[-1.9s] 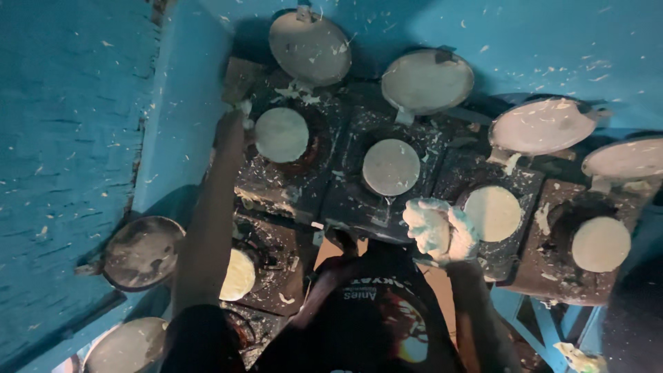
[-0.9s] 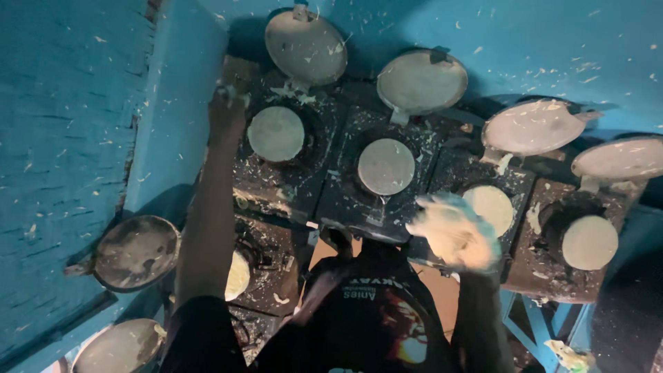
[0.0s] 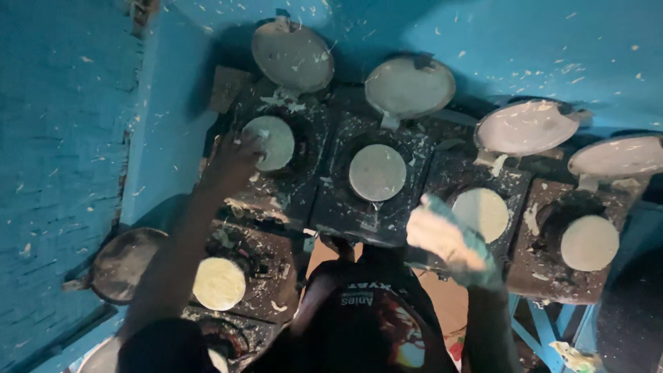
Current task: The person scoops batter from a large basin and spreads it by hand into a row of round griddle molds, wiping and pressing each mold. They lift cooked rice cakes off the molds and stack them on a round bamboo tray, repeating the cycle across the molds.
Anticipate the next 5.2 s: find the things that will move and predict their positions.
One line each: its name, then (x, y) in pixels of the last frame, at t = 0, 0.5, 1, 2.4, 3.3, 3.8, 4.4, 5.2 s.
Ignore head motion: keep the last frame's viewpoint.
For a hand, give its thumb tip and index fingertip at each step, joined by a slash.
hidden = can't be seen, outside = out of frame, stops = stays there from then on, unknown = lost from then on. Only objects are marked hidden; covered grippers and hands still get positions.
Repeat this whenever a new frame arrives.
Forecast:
lump of sticky batter dough: (445, 234) (439, 234) (429, 233) (274, 132) (247, 151) (298, 172) (228, 266) (235, 283)
thin round rice cake: (219, 283) (219, 283) (219, 283) (219, 283) (219, 283) (214, 278) (183, 370) hidden
left hand: (251, 173)/(259, 158) (275, 171)/(271, 138) (271, 139)/(271, 125) (257, 296)/(252, 289) (241, 301)/(230, 287) (229, 300)/(226, 296) outside (235, 362)/(214, 360)
right hand: (480, 233)/(441, 223) (453, 219)/(422, 211) (435, 220)/(405, 209) (272, 162)/(269, 143) (247, 168)/(244, 147) (276, 145)/(267, 154) (221, 275)/(222, 259) (242, 301)/(234, 281)

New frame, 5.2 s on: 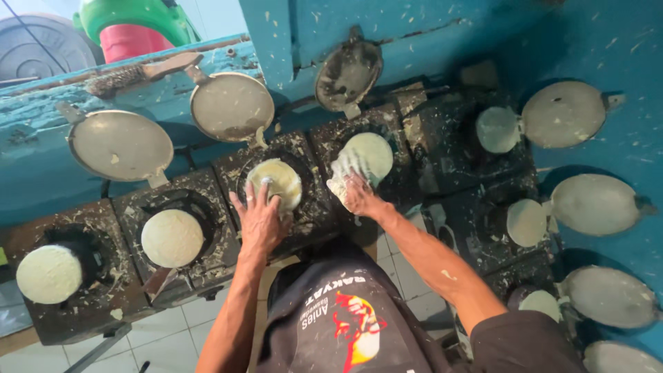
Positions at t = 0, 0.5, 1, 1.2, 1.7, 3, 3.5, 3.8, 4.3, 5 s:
lump of sticky batter dough: (347, 174) (352, 153) (400, 154) (412, 160) (358, 174) (277, 176) (274, 180) (315, 156) (296, 200) (183, 237)
thin round rice cake: (273, 185) (273, 185) (270, 183) (266, 178) (157, 221) hidden hidden hidden hidden hidden
thin round rice cake: (172, 238) (172, 238) (172, 238) (172, 238) (172, 238) (172, 238) (172, 238) (171, 235) (143, 232) hidden
left hand: (289, 219)/(277, 199) (287, 194)/(274, 189) (304, 200)/(279, 190) (285, 191)/(268, 186) (172, 247)/(157, 236) (211, 247)/(183, 236) (204, 252)/(183, 247) (212, 262)/(184, 245) (139, 242)/(132, 233) (78, 298)/(63, 288)
right hand: (338, 190)/(343, 173) (341, 162)/(342, 151) (423, 127)/(395, 130) (441, 120)/(418, 128) (362, 146)/(338, 153) (265, 183)/(266, 162) (266, 183)/(269, 164) (320, 131)/(312, 141) (300, 177)/(284, 184) (177, 253)/(165, 231)

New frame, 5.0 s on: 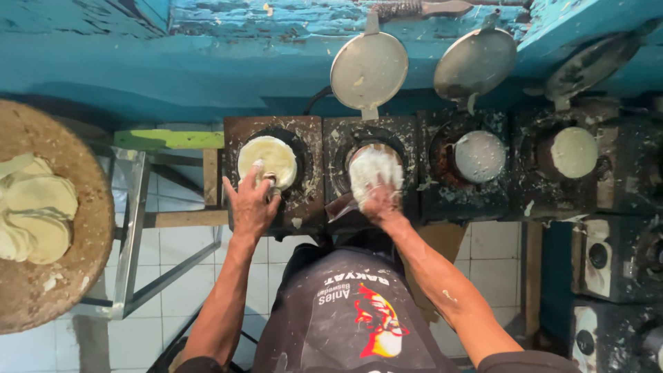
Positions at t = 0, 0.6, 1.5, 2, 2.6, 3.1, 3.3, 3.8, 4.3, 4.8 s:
lump of sticky batter dough: (375, 174) (395, 158) (420, 136) (400, 179) (432, 239) (363, 316) (369, 311) (374, 316) (407, 301) (440, 287)
left hand: (279, 198)/(272, 185) (279, 194)/(273, 177) (292, 186)/(274, 152) (292, 189)/(279, 152) (274, 183)/(267, 153) (261, 183)/(274, 151) (263, 193)/(272, 151) (266, 192)/(278, 144) (281, 179)/(286, 143) (276, 180)/(281, 142)
right hand: (363, 188)/(360, 164) (371, 170)/(380, 148) (433, 117)/(408, 125) (416, 159)/(398, 165) (466, 221)/(437, 214) (406, 324)/(384, 294) (399, 317)/(382, 289) (400, 317)/(386, 291) (437, 319)/(423, 280) (466, 285)/(435, 254)

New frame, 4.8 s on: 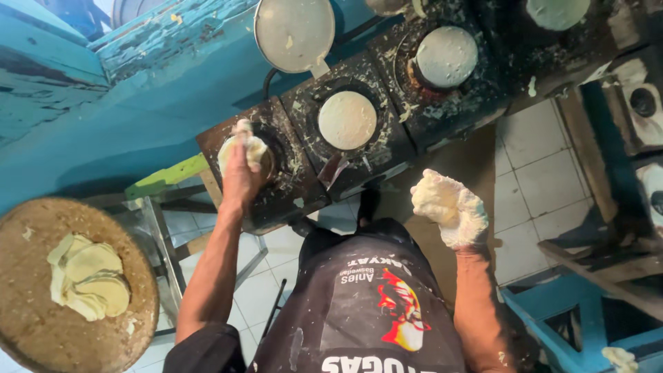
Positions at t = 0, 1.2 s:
lump of sticky batter dough: (445, 203) (419, 177)
thin round rice cake: (242, 154) (192, 175)
left hand: (259, 170)/(246, 133) (170, 190)/(181, 183)
right hand: (468, 190)/(431, 173) (439, 151)/(411, 150)

